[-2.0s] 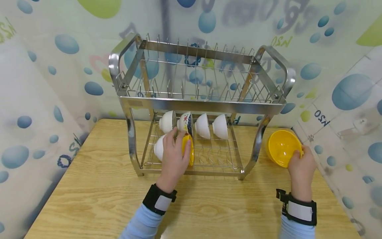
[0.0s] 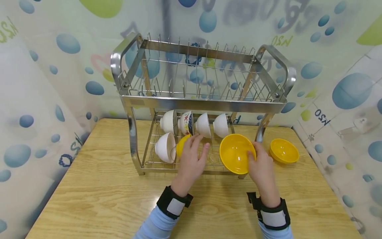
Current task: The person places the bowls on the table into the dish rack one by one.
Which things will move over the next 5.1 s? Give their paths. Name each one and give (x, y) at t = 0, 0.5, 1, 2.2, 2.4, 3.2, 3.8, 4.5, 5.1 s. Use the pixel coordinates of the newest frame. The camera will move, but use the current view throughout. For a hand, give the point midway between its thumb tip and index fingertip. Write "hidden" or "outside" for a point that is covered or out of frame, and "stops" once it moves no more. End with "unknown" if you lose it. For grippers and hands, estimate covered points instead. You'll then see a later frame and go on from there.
yellow plastic bowl: (238, 153) (225, 151) (216, 151) (215, 153) (214, 153) (211, 150) (208, 148) (206, 147) (205, 145)
left hand: (203, 140) (204, 140) (202, 139) (203, 141) (202, 141) (197, 138) (194, 136) (192, 135) (201, 137)
right hand: (246, 147) (233, 144) (225, 144) (221, 146) (220, 145) (246, 140) (255, 147) (252, 149) (251, 149)

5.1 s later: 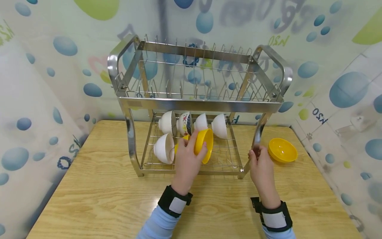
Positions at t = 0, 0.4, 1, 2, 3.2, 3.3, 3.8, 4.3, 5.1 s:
left hand: (199, 137) (205, 140) (207, 143) (209, 145) (205, 145) (205, 145) (204, 146) (204, 146) (199, 146)
right hand: (249, 149) (249, 150) (247, 154) stops

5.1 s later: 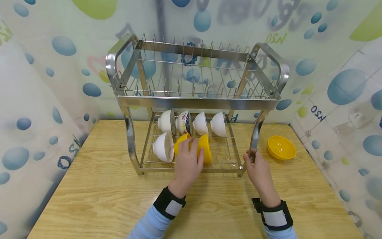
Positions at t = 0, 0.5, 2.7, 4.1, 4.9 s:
left hand: (198, 144) (187, 142) (155, 144) (164, 139) (177, 136)
right hand: (243, 153) (249, 150) (286, 158) (288, 153) (281, 150)

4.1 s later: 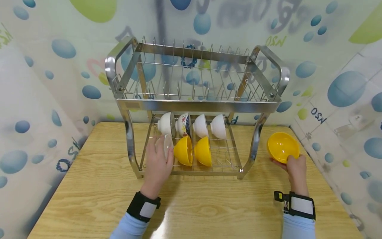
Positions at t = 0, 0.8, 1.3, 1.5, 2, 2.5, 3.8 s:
yellow plastic bowl: (284, 147) (277, 151) (271, 154) (263, 157) (243, 164) (231, 164) (213, 163)
left hand: (164, 142) (177, 139) (184, 138) (185, 138) (190, 140) (194, 145) (196, 149)
right hand: (289, 155) (282, 152) (280, 154) (273, 155) (253, 160) (240, 159) (219, 156)

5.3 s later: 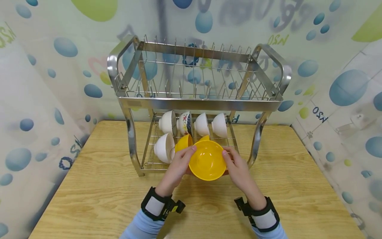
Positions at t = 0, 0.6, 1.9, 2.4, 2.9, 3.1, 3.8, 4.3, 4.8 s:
yellow plastic bowl: (208, 160) (203, 157) (197, 154) (200, 152) (216, 146) (221, 145) (228, 144) stops
left hand: (196, 148) (190, 145) (184, 143) (187, 141) (210, 136) (218, 137) (231, 142) stops
right hand: (217, 150) (233, 150) (243, 158) stops

